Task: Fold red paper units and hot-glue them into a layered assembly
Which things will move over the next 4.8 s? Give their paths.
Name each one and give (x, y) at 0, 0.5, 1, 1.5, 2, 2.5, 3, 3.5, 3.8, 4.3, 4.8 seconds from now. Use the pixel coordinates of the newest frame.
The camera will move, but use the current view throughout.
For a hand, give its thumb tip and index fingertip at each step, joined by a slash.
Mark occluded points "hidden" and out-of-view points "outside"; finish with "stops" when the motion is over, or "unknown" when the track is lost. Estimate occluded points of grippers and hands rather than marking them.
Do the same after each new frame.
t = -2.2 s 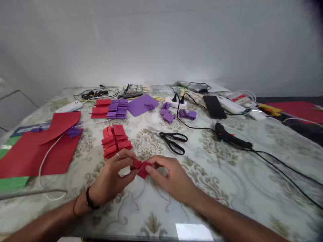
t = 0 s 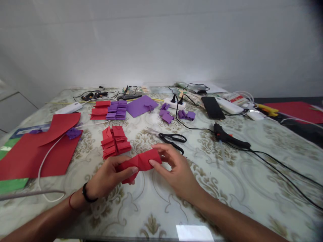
folded red paper piece: (140, 163) (135, 162) (136, 177) (138, 180) (138, 180) (135, 183) (134, 179) (135, 176) (140, 176) (147, 175) (142, 175)
left hand: (139, 168)/(133, 177) (136, 162)/(137, 170) (141, 173)/(140, 179) (136, 171)/(142, 171) (132, 167)/(132, 171) (138, 174)/(135, 171) (140, 176)/(142, 165) (133, 164)/(135, 163) (133, 168)/(141, 161) (138, 173)/(142, 174) (135, 173)/(144, 167)
right hand: (152, 160)/(150, 148) (150, 175)/(144, 167) (144, 184)/(138, 178) (142, 182)/(144, 184) (146, 186)/(149, 189) (141, 193)/(139, 193) (142, 184)/(142, 186) (138, 192)/(137, 169) (146, 179)/(139, 172) (147, 172)/(140, 169) (149, 172)/(143, 169)

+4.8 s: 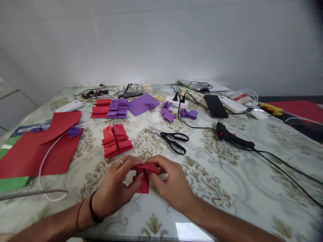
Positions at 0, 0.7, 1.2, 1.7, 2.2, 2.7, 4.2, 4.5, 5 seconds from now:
folded red paper piece: (144, 175) (143, 175) (136, 175) (137, 173) (136, 173) (150, 182) (148, 170) (146, 177) (144, 163)
left hand: (136, 173)/(145, 166) (141, 171)/(146, 166) (140, 167)/(142, 163) (140, 165)/(142, 163) (139, 169)/(141, 165) (135, 176)/(143, 175) (141, 162)/(138, 175) (141, 165)/(140, 172) (139, 159)/(137, 155)
right hand: (151, 172)/(144, 168) (153, 160)/(147, 154) (149, 169)/(137, 162) (145, 174)/(140, 163) (142, 176)/(146, 175) (147, 176)/(143, 171) (149, 160)/(142, 162) (145, 161)/(142, 165) (147, 158)/(145, 157)

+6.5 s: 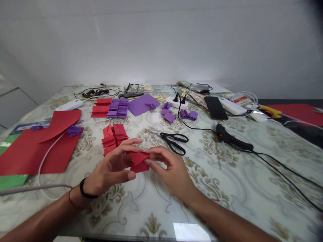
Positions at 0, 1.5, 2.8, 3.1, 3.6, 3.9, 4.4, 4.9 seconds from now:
folded red paper piece: (139, 161) (131, 171) (140, 169) (141, 170) (142, 168) (142, 167) (142, 164) (140, 167)
left hand: (136, 177)/(140, 152) (132, 163)/(140, 160) unknown
right hand: (145, 160)/(145, 154) (138, 169)/(135, 168) (145, 159)/(146, 165) (144, 159)/(146, 163) (143, 159)/(147, 166) (143, 163)/(154, 169) (144, 156)/(157, 167) (144, 158)/(147, 164)

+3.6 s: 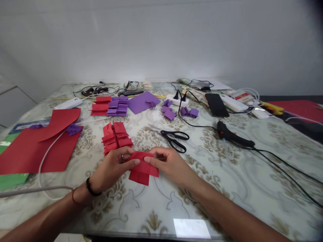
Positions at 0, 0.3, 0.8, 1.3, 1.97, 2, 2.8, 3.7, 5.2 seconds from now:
left hand: (141, 160)/(137, 161) (141, 162)/(136, 163) (137, 153)/(136, 163) (136, 153)/(135, 160) (139, 158)/(136, 162) (140, 158)/(136, 162) (136, 154)/(130, 164) (141, 167)/(140, 166) (142, 166)/(136, 171)
right hand: (144, 158)/(147, 164) (143, 161)/(154, 167) (145, 154)/(158, 165) (145, 156)/(147, 162) (143, 162)/(149, 166) (143, 162)/(149, 166) (147, 155)/(153, 164) (146, 158)/(146, 163) (144, 160)/(145, 165)

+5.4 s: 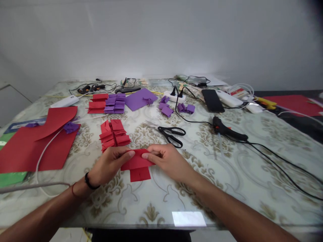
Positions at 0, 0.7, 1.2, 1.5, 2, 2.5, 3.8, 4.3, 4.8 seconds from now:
folded red paper piece: (138, 163) (139, 158) (140, 170) (139, 172) (139, 157) (139, 154) (137, 148) (140, 156) (140, 160)
left hand: (135, 152)/(126, 165) (138, 158)/(136, 156) (138, 158)/(140, 164) (139, 159)/(141, 164) (138, 157)/(136, 150) (135, 151)/(139, 149) (136, 150)/(137, 156) (137, 154)/(127, 168) (138, 156)/(122, 169)
right hand: (141, 153)/(154, 163) (145, 149)/(147, 159) (142, 156)/(141, 160) (141, 158)/(142, 160) (146, 148)/(149, 152) (143, 151)/(141, 152) (143, 149)/(145, 156) (139, 156)/(144, 159) (140, 156)/(143, 160)

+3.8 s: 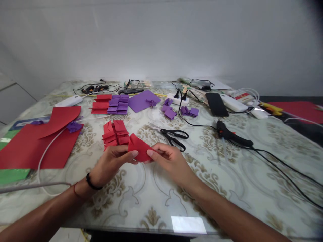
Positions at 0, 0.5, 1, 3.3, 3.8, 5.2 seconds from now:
folded red paper piece: (140, 149) (143, 157) (143, 162) (144, 162) (143, 167) (136, 164)
left hand: (139, 152)/(140, 158) (140, 156)/(129, 170) (141, 158)/(125, 170) (142, 159)/(133, 170) (141, 158)/(143, 160) (136, 154)/(138, 156)
right hand: (146, 151)/(148, 158) (142, 158)/(147, 162) (143, 158)/(145, 162) (143, 154)/(143, 159) (141, 159)/(142, 163) (150, 149)/(149, 153)

